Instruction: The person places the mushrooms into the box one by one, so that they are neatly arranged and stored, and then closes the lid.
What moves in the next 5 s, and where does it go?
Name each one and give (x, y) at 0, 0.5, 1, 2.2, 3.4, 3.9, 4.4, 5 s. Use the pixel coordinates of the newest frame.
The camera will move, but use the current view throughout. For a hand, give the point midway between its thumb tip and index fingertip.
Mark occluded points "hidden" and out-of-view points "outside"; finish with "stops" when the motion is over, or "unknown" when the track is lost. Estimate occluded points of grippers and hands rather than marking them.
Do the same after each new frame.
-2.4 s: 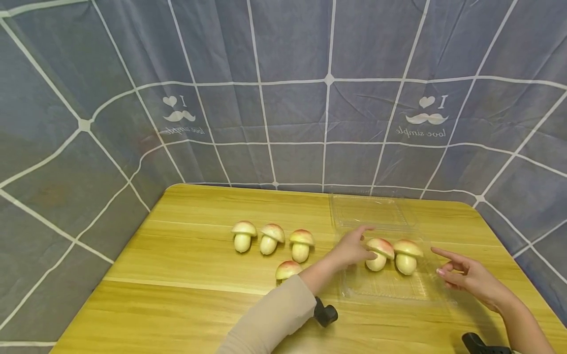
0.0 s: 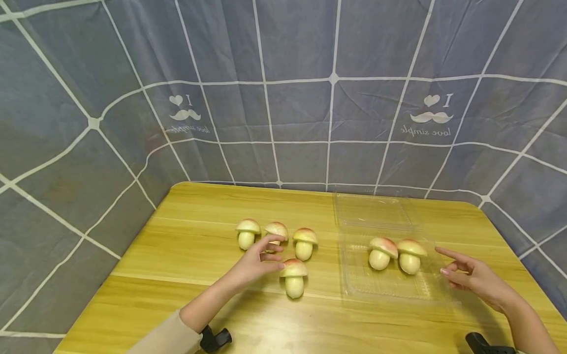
toy mushroom with red-tinged cap: (294, 277) (294, 277) (294, 277) (299, 277) (306, 280) (331, 290) stops
left hand: (283, 252) (277, 262) (282, 269) (297, 276) (298, 277) (314, 280) (330, 286) (331, 288)

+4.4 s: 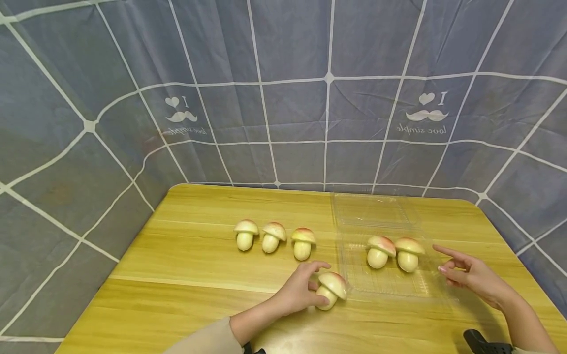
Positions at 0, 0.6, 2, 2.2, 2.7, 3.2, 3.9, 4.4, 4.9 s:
toy mushroom with red-tinged cap: (330, 289) (329, 289) (321, 277) (322, 275) (333, 265) (349, 253) (360, 250) (362, 248) (365, 246)
left hand: (328, 286) (329, 288) (320, 273) (321, 271) (332, 260) (348, 249) (361, 246) (364, 245) (366, 244)

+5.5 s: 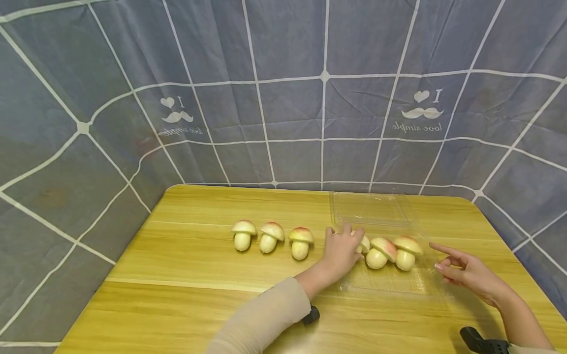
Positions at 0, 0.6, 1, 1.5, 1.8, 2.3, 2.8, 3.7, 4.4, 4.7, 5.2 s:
left hand: (362, 246) (362, 249) (362, 244) (348, 233) (335, 230) (309, 226) (284, 226) (233, 229) stops

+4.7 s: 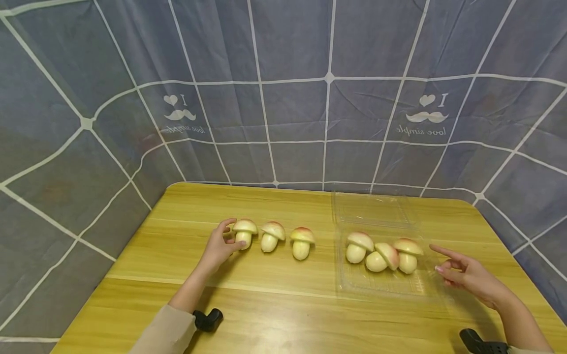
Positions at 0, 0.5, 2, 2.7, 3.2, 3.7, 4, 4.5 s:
toy mushroom with red-tinged cap: (244, 233) (244, 233) (239, 228) (255, 229) (266, 234) (285, 242) (300, 248) (333, 260)
left hand: (237, 231) (238, 230) (234, 224) (251, 226) (262, 231) (283, 239) (300, 245) (333, 256)

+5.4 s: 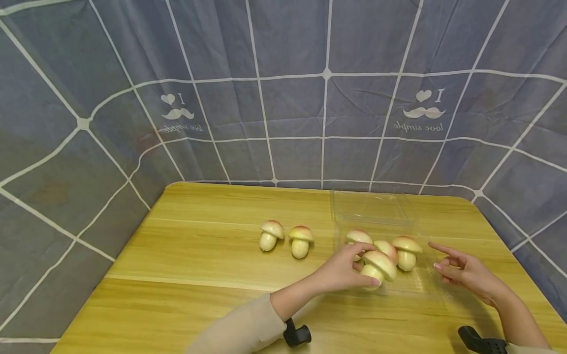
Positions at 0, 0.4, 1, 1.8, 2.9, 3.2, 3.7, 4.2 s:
toy mushroom with red-tinged cap: (376, 269) (386, 271) (389, 269) (399, 273) (413, 275) stops
left hand: (377, 266) (386, 267) (389, 265) (398, 270) (412, 272) stops

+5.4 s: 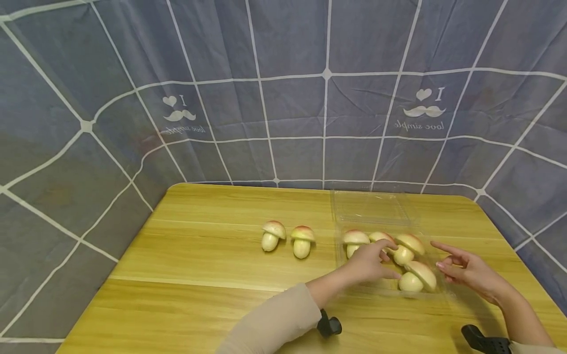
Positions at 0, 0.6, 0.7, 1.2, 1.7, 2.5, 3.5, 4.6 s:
left hand: (398, 265) (355, 242) (349, 240) (329, 236) (310, 231) (277, 225) (259, 232) (264, 231)

